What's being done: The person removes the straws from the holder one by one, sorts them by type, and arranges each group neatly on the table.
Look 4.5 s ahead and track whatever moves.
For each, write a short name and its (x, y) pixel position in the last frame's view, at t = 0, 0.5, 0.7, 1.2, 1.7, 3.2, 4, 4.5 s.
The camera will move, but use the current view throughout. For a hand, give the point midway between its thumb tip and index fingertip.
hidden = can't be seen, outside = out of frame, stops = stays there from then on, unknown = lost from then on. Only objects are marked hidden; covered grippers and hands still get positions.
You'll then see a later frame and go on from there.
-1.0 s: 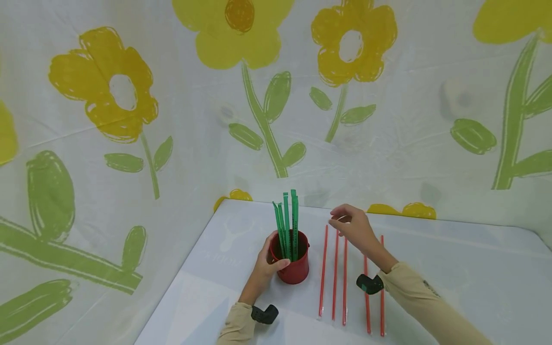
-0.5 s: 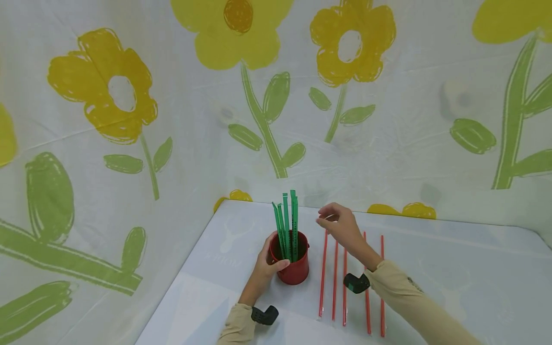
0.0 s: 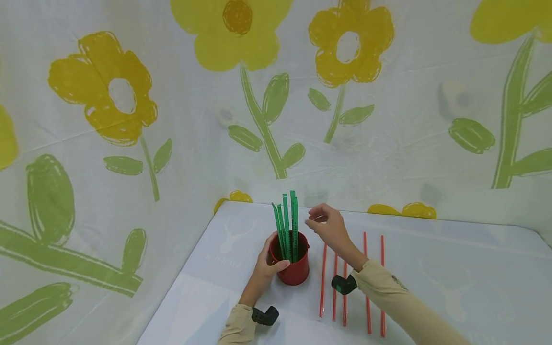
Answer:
green wrapped straw: (295, 234) (295, 234) (295, 234) (295, 233) (296, 235) (315, 214) (333, 212) (345, 219)
right hand: (306, 218) (297, 218) (293, 220) (295, 219) (293, 221) (316, 197) (335, 195) (346, 201)

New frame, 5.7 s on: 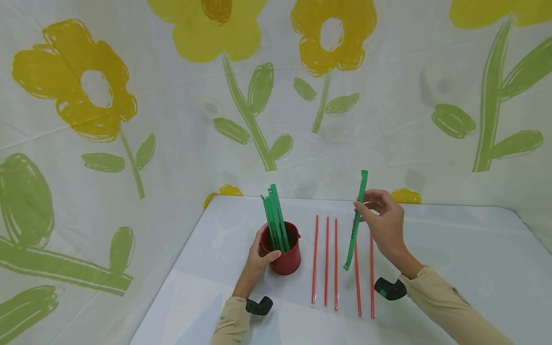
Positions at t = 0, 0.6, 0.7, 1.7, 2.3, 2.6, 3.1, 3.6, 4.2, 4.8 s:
green wrapped straw: (356, 220) (368, 226) (370, 229) (387, 247) (393, 256) (393, 264) (394, 268) stops
right hand: (358, 199) (370, 203) (372, 205) (387, 217) (392, 228) (390, 238) (390, 245) (394, 238) (372, 223) (348, 217)

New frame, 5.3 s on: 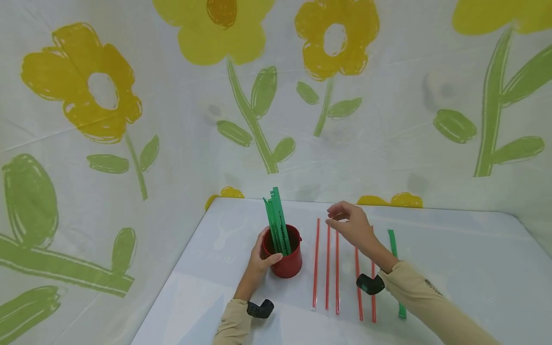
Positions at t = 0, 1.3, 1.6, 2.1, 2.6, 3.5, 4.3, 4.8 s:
green wrapped straw: hidden (282, 225) (283, 225) (288, 221) (293, 208) (317, 191) (351, 204) (367, 216)
right hand: (326, 217) (282, 210) (278, 212) (285, 209) (290, 197) (319, 174) (350, 183) (365, 193)

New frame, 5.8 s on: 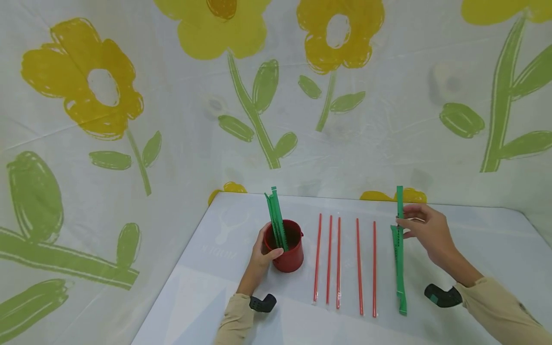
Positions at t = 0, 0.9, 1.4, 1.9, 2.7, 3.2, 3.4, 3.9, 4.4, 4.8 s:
green wrapped straw: (400, 241) (415, 262) (417, 270) stops
right hand: (400, 214) (411, 233) (416, 246) (417, 246) (377, 215) (352, 210) (341, 209) (318, 205) (297, 206) (282, 209)

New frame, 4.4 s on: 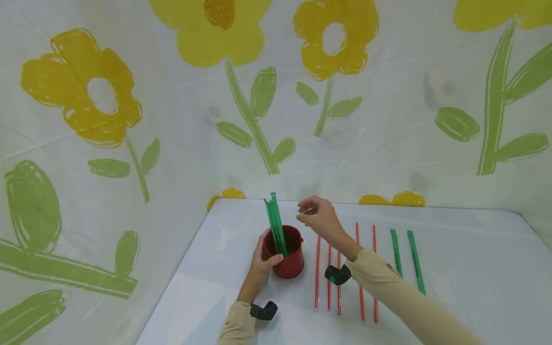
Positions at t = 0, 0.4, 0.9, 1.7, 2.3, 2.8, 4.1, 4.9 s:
green wrapped straw: (280, 230) (280, 230) (279, 229) (288, 221) (295, 210) (307, 201) (365, 220) (388, 243)
right hand: (296, 211) (281, 214) (276, 216) (285, 208) (295, 193) (309, 185) (368, 199) (389, 217)

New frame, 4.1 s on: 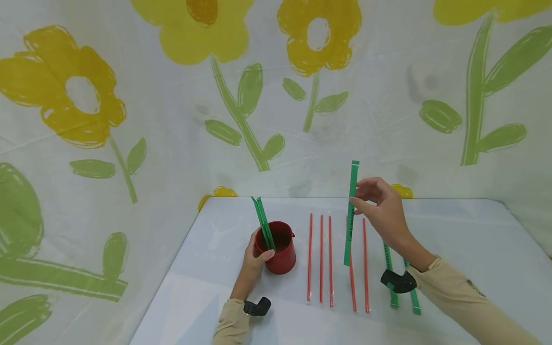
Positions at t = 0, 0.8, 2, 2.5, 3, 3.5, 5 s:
green wrapped straw: (351, 213) (375, 235) (420, 261) (424, 268) stops
right hand: (354, 192) (375, 210) (416, 231) (421, 244) (426, 246) (408, 232) (339, 207)

